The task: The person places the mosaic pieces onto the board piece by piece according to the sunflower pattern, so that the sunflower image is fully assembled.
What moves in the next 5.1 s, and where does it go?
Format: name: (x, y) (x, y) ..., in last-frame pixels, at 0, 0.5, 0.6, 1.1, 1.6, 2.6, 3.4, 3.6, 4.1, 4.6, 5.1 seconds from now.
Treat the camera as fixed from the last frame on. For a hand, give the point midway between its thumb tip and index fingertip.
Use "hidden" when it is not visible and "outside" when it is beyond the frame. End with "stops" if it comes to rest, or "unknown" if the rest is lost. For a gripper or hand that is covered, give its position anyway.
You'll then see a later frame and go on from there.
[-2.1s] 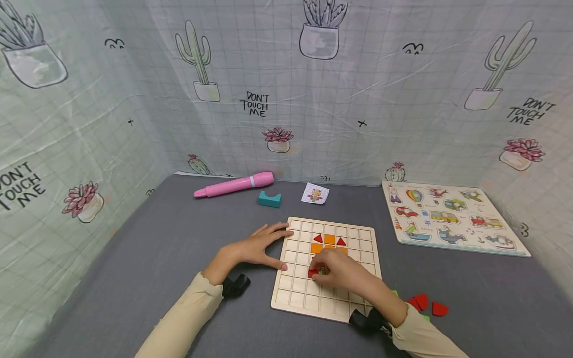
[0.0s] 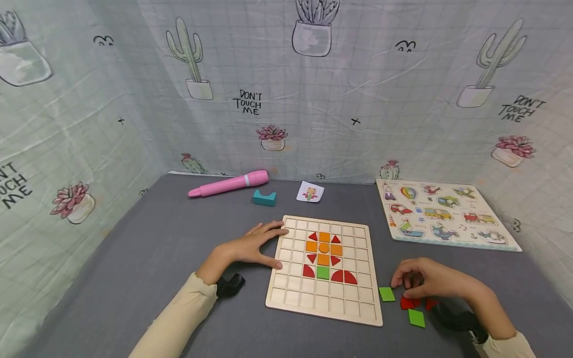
red quarter-circle tile: (406, 302) (401, 295) (398, 288) (394, 281) (386, 271) (318, 268) (296, 269) stops
right hand: (399, 293) (399, 293) (397, 290) (394, 284) (384, 275) (315, 274) (295, 272) (294, 272) (293, 273) (314, 269) (348, 274)

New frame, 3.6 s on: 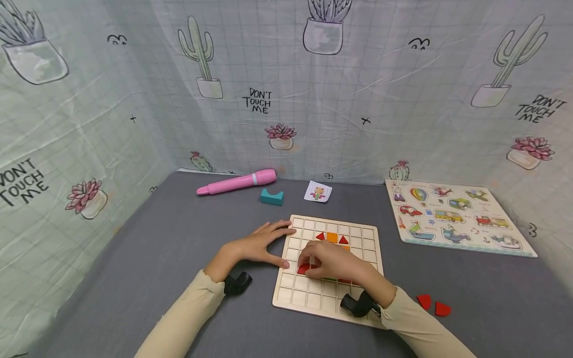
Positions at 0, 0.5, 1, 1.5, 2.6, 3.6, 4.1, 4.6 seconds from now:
green square tile: (394, 297) (394, 297) (394, 297) (394, 297) (394, 289) (379, 286) (349, 283) (334, 290)
right hand: (301, 272) (301, 274) (322, 270) (356, 276) (394, 294) (377, 291) (348, 290) (332, 297)

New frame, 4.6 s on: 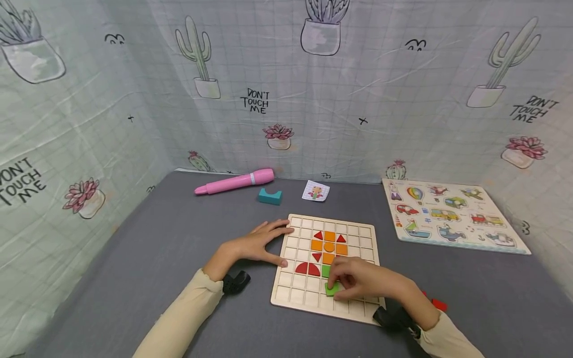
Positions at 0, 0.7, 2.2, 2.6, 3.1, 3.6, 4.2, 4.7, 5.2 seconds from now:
red quarter-circle tile: (422, 298) (422, 298) (422, 298) (413, 288) (405, 287) (390, 287) (356, 292) (345, 289) (341, 288)
right hand: (331, 296) (326, 290) (413, 300) (406, 293) (401, 291) (384, 291) (351, 297) (343, 295) (340, 294)

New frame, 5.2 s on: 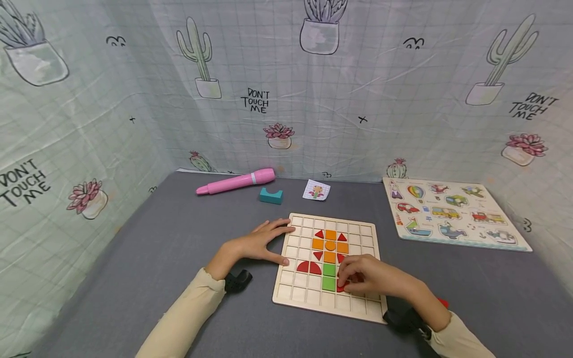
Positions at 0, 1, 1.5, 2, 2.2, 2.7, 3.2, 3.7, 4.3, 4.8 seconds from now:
red quarter-circle tile: (444, 303) (444, 303) (444, 303) (444, 303) (439, 305) (425, 290) (413, 285) (398, 283) (358, 277) (331, 281)
right hand: (340, 291) (356, 285) (401, 290) (430, 299) (432, 304) (426, 295) (412, 288) (395, 286) (355, 282) (326, 287)

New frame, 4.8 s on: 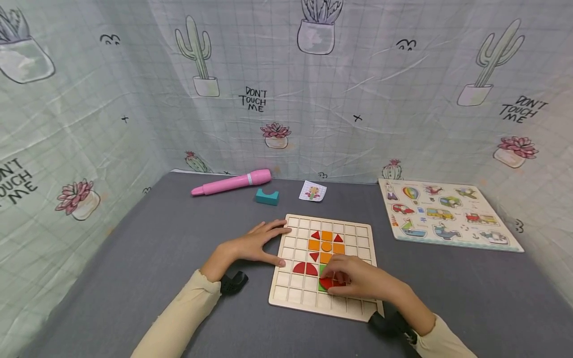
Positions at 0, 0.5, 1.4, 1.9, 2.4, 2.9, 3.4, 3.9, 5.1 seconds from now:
red quarter-circle tile: (328, 282) (313, 281) stops
green square tile: (419, 316) (419, 316) (419, 316) (419, 316) (419, 316) (419, 316) (410, 304) (406, 292) (361, 286)
right hand: (323, 289) (310, 287) (331, 288) (367, 306) (393, 309) (404, 308) (400, 296) (400, 296) (354, 292)

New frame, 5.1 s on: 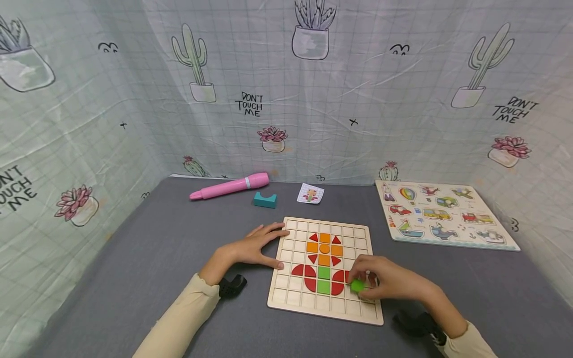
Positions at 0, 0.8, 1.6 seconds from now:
green square tile: (358, 286) (328, 303) (324, 302)
right hand: (352, 293) (323, 313) (320, 310)

